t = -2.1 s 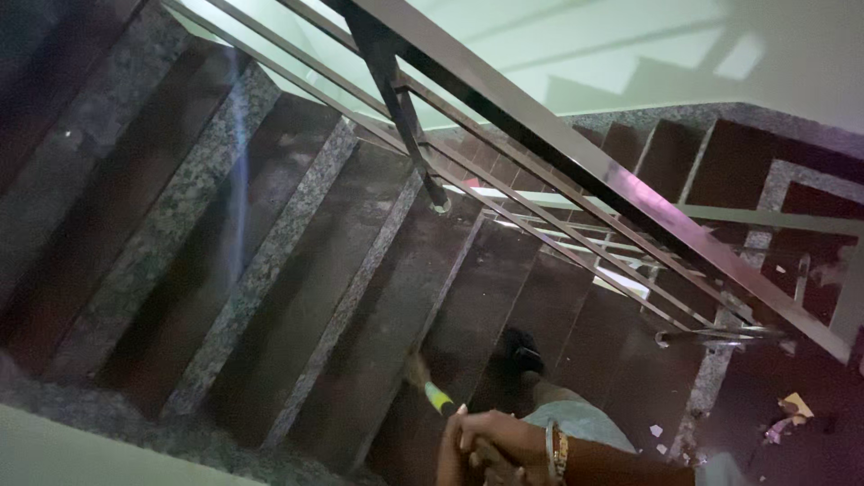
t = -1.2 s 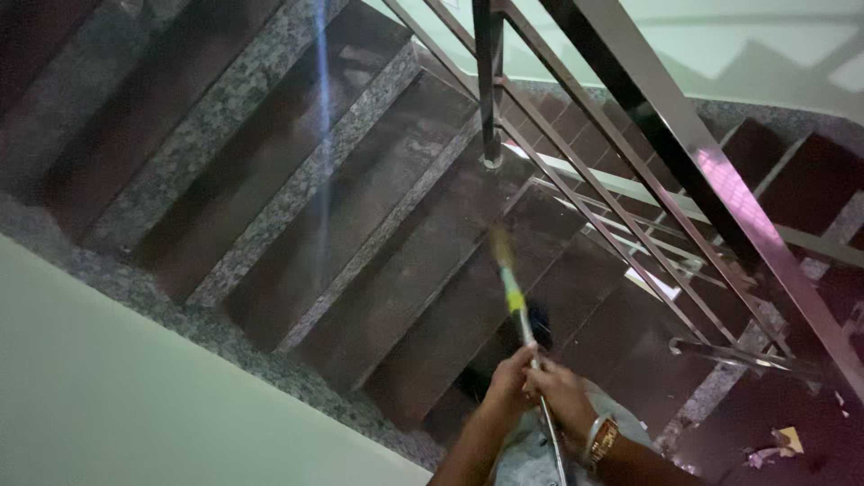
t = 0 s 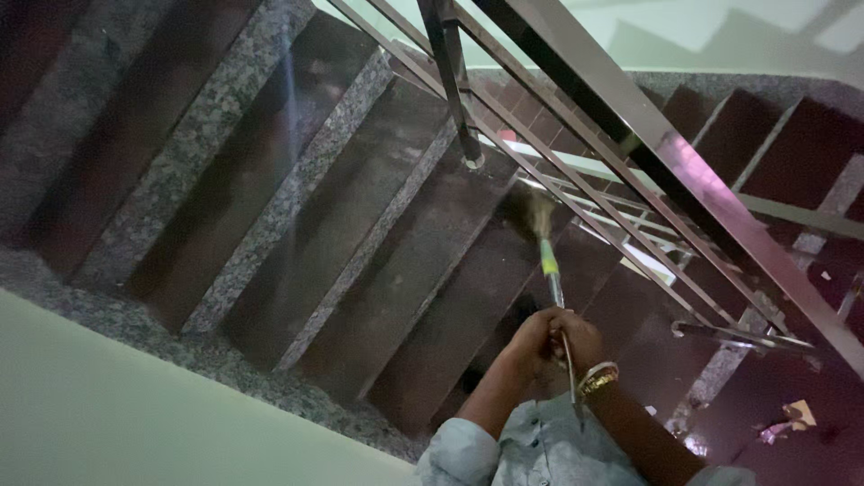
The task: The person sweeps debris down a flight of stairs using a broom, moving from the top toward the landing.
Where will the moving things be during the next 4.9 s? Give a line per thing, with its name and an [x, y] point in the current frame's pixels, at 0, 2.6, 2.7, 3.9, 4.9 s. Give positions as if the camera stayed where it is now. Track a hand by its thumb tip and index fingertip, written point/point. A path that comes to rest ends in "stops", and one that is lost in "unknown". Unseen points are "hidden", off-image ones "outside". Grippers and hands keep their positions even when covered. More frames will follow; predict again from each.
grass broom with long handle: [556, 290] hidden [424, 410] [359, 442] [415, 369]

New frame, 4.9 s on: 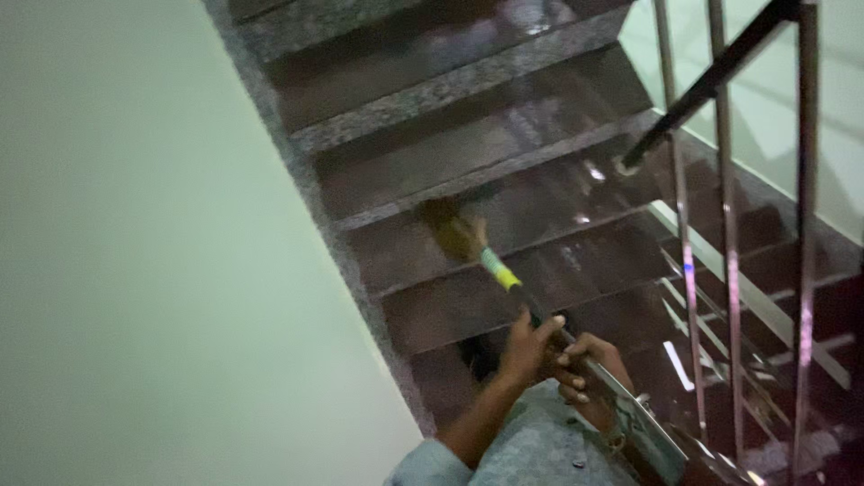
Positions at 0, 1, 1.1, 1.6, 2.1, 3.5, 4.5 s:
grass broom with long handle: [524, 298] [644, 286] [654, 282] [612, 296] [653, 311] [639, 304] [660, 310]
left hand: [556, 316]/[546, 312] [662, 319]/[646, 323] [662, 318]/[653, 324] [609, 341]/[609, 342] [617, 340]/[623, 344] [646, 343]/[622, 307] [635, 337]/[627, 310]
right hand: [574, 346]/[569, 353] [654, 331]/[649, 338] [652, 329]/[647, 333] [586, 343]/[584, 334] [608, 344]/[621, 337] [636, 357]/[642, 363] [625, 350]/[628, 346]

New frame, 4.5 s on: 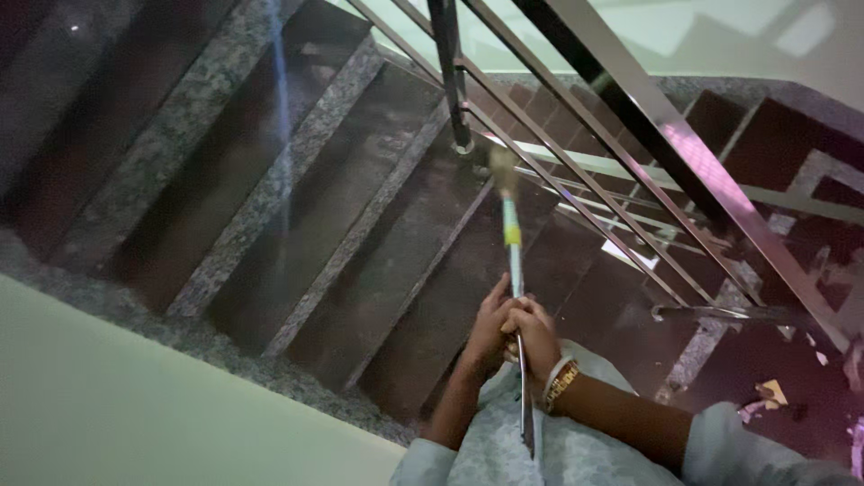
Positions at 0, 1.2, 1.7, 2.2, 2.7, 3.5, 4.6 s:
grass broom with long handle: [516, 266] [495, 262] [499, 276] [409, 340] [492, 261] [486, 208] [540, 237]
left hand: [514, 299]/[504, 277] [522, 293]/[502, 268] [516, 308]/[494, 291] [443, 335]/[441, 333] [516, 280]/[507, 283] [525, 220]/[505, 222] [554, 251]/[552, 252]
right hand: [505, 321]/[507, 315] [515, 319]/[508, 321] [503, 330]/[499, 334] [466, 371]/[460, 375] [527, 315]/[518, 317] [544, 238]/[532, 243] [553, 281]/[543, 288]

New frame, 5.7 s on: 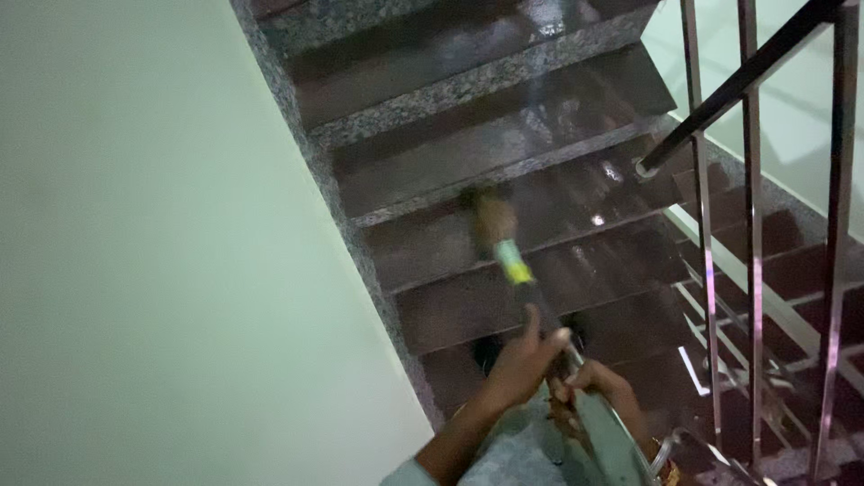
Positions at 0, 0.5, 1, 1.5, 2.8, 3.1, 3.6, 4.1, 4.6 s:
grass broom with long handle: [533, 301] [561, 297] [441, 272] [451, 239] [418, 121] [383, 125] [364, 141] [439, 112] [490, 99]
left hand: [558, 332]/[521, 311] [557, 346]/[545, 314] [494, 300]/[455, 267] [506, 241]/[458, 246] [448, 136]/[449, 148] [428, 137]/[424, 152] [402, 152]/[392, 172] [475, 113]/[494, 138] [498, 111]/[532, 139]
right hand: [573, 374]/[563, 387] [546, 360]/[536, 362] [533, 360]/[524, 372] [517, 265]/[513, 280] [469, 132]/[486, 137] [455, 131]/[451, 136] [431, 147]/[421, 155] [497, 111]/[483, 117] [539, 140]/[537, 145]

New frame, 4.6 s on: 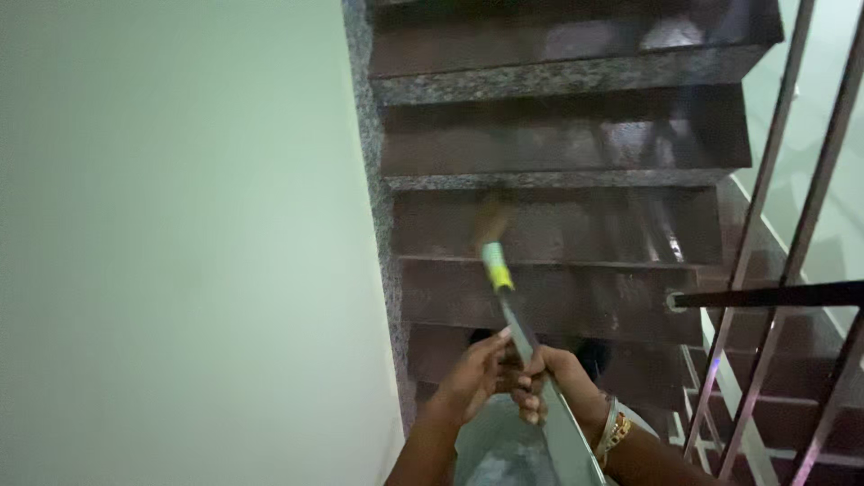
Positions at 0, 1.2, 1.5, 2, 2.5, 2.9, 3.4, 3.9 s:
grass broom with long handle: [510, 309] [627, 314] [694, 331] [679, 335] [700, 351] [609, 328] [493, 331] [532, 314]
left hand: [510, 329]/[530, 351] [653, 348]/[637, 352] [711, 363]/[696, 371] [685, 360]/[676, 365] [688, 379]/[674, 380] [607, 356]/[608, 358] [515, 349]/[527, 361] [549, 318]/[550, 330]
right hand: [534, 358]/[529, 365] [632, 365]/[628, 375] [710, 380]/[707, 379] [656, 368]/[656, 385] [667, 384]/[668, 395] [585, 364]/[580, 374] [509, 387]/[514, 397] [551, 341]/[554, 349]

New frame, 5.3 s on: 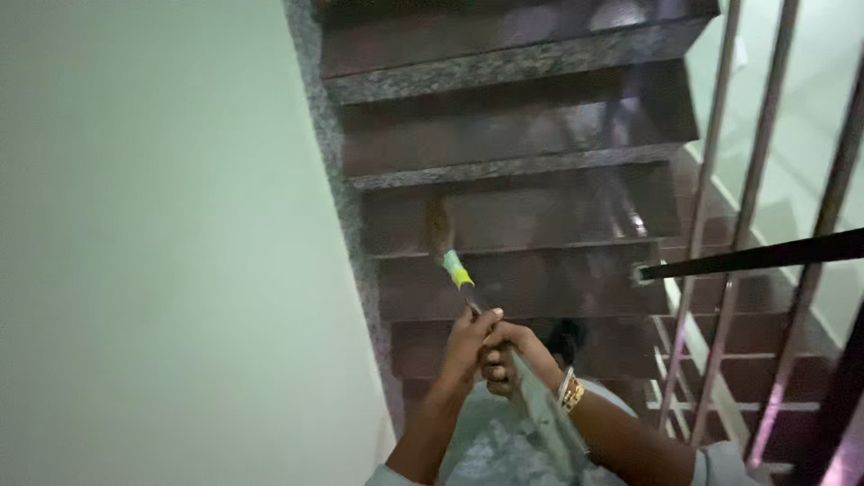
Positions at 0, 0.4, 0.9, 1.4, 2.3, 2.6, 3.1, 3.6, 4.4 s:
grass broom with long handle: [473, 298] [623, 278] [574, 288] [602, 294] [572, 283] [633, 289] [647, 286] [633, 277] [458, 295]
left hand: [498, 310]/[498, 310] [633, 296]/[620, 304] [570, 310]/[566, 302] [620, 315]/[607, 318] [587, 300]/[574, 302] [644, 319]/[620, 306] [643, 317]/[614, 288] [649, 302]/[607, 281] [498, 313]/[460, 289]
right hand: [488, 335]/[493, 343] [618, 315]/[618, 318] [551, 330]/[550, 335] [606, 337]/[609, 347] [572, 326]/[575, 339] [628, 332]/[625, 340] [625, 336]/[623, 346] [641, 326]/[641, 340] [531, 346]/[523, 359]

